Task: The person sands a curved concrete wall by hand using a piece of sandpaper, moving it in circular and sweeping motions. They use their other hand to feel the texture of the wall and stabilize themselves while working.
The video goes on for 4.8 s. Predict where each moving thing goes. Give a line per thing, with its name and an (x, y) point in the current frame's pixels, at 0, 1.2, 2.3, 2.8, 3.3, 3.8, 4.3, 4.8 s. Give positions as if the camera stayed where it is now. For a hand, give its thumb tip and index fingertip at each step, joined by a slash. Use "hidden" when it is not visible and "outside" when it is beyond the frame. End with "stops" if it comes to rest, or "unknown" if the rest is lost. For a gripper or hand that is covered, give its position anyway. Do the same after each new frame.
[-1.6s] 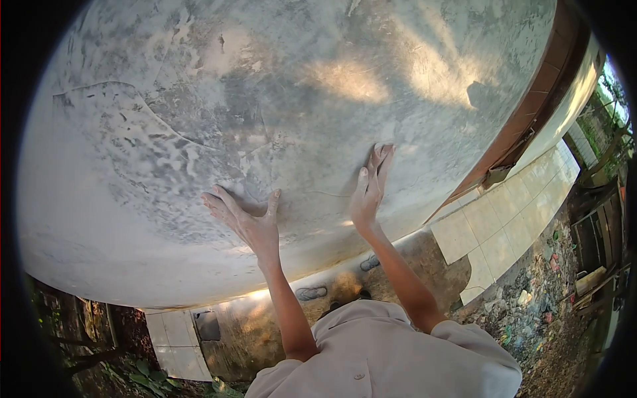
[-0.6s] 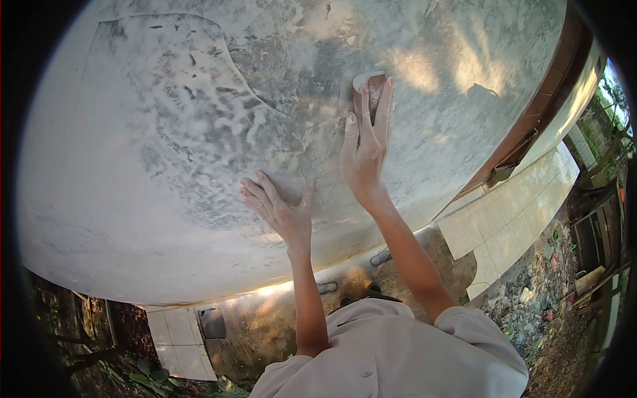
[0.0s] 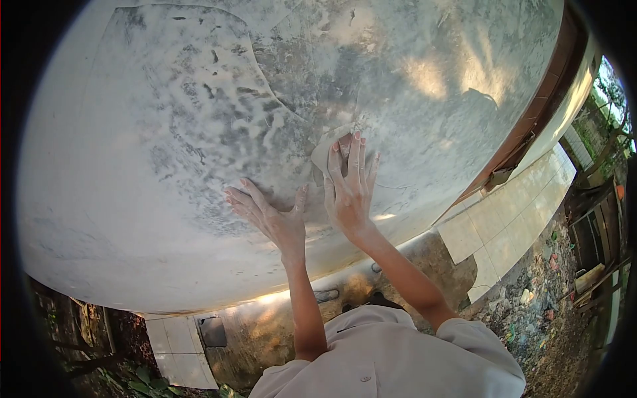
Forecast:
brown sandpaper piece: (340, 149) (323, 151) (369, 172) (420, 159) (464, 152) (458, 162) (453, 164) (455, 168)
right hand: (330, 175)/(332, 145) (318, 178)/(320, 148) (353, 184)/(364, 162) (407, 163)/(417, 153) (457, 151)/(462, 151) (453, 161)/(455, 158) (450, 166)/(451, 162) (452, 169)/(454, 164)

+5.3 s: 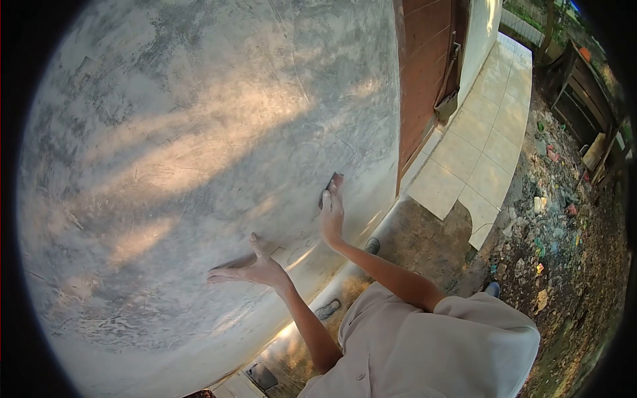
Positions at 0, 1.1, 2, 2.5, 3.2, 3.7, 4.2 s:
brown sandpaper piece: hidden (363, 159) (378, 111) (361, 118) (263, 179) (216, 244) (231, 247)

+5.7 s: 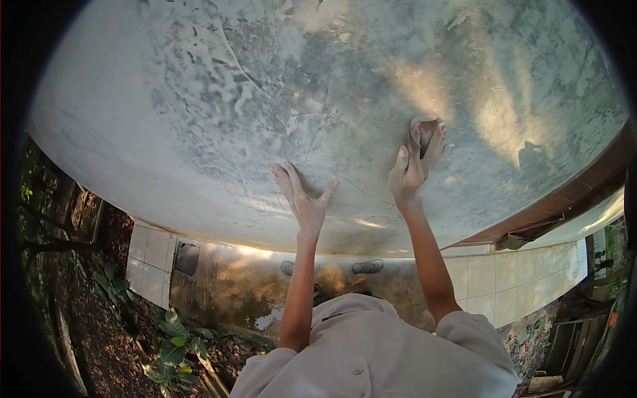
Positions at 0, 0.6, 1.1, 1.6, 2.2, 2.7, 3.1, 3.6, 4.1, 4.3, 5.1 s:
brown sandpaper piece: (424, 135) (459, 147) (477, 146) (413, 174) (395, 179) (407, 181) (463, 193) (396, 193) (475, 214) (438, 203) (453, 209)
left hand: (337, 184)/(284, 161) (329, 170)/(267, 143) (320, 158)/(253, 127) (317, 161)/(256, 130) (317, 161)/(257, 131) (319, 167)/(261, 136) (319, 167)/(262, 137) (331, 165)/(269, 140) (354, 171)/(294, 151) (366, 170)/(310, 154) (386, 177)/(334, 164)
right hand: (401, 145)/(410, 123) (442, 151)/(461, 135) (459, 150)/(478, 133) (399, 176)/(414, 163) (381, 179)/(408, 172) (396, 179)/(418, 179) (455, 190)/(466, 191) (384, 192)/(400, 185) (472, 209)/(474, 212) (429, 198)/(440, 199) (452, 207)/(455, 210)

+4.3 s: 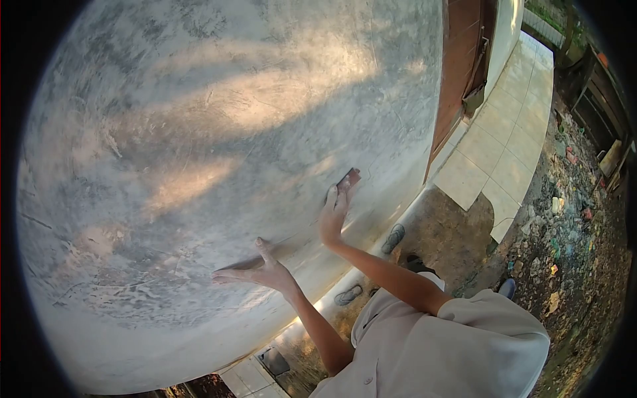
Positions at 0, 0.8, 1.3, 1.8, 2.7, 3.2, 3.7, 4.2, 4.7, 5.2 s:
brown sandpaper piece: (348, 180) (374, 161) (416, 116) (434, 105) (387, 153) (403, 142) (409, 139) (359, 181) (314, 225) (311, 219)
left hand: (257, 238)/(213, 272) (278, 222)/(234, 259) unknown
right hand: (335, 187)/(348, 173) (369, 163)/(379, 158) (409, 118)/(416, 116) (427, 104)/(430, 106) (383, 155)/(390, 145) (395, 142)/(399, 142) (403, 138)/(403, 141) (353, 185)/(364, 173) (304, 233)/(317, 213) (300, 227)/(317, 207)

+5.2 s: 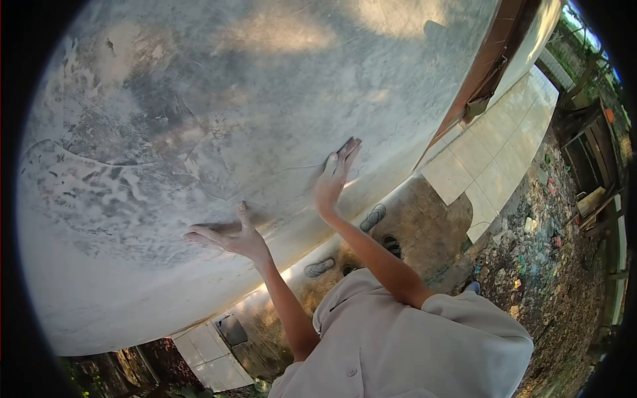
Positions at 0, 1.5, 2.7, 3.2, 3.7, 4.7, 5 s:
brown sandpaper piece: (346, 149) (381, 106) (388, 121) (374, 114) (356, 126) (391, 93) (385, 66)
right hand: (336, 154)/(353, 140) (372, 110)/(385, 95) (380, 122)/(391, 120) (365, 118)/(377, 105) (343, 141)/(353, 116) (375, 110)/(383, 87) (371, 89)/(374, 61)

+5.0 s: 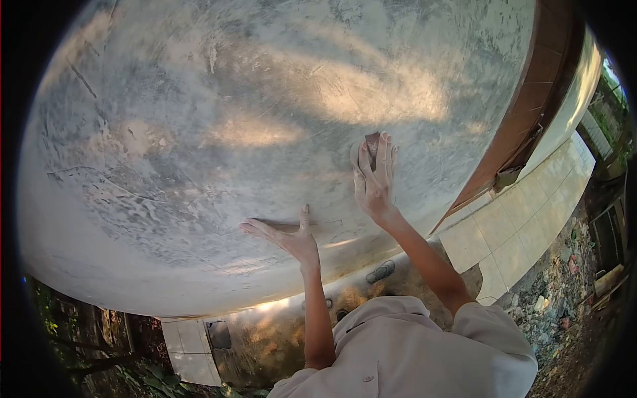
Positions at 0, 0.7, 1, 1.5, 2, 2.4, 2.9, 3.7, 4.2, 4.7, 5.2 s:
brown sandpaper piece: (372, 147) (322, 187) (342, 192) (350, 149) (361, 160) (345, 200) (335, 210) (357, 211) (339, 221) (347, 218) (350, 217)
right hand: (357, 168)/(360, 143) (328, 204)/(312, 189) (341, 212)/(330, 197) (339, 177)/(335, 152) (345, 178)/(351, 154) (333, 212)/(336, 192) (325, 216)/(347, 202) (346, 214)/(362, 206) (332, 224)/(352, 215) (341, 220)/(355, 211) (343, 219)/(356, 213)

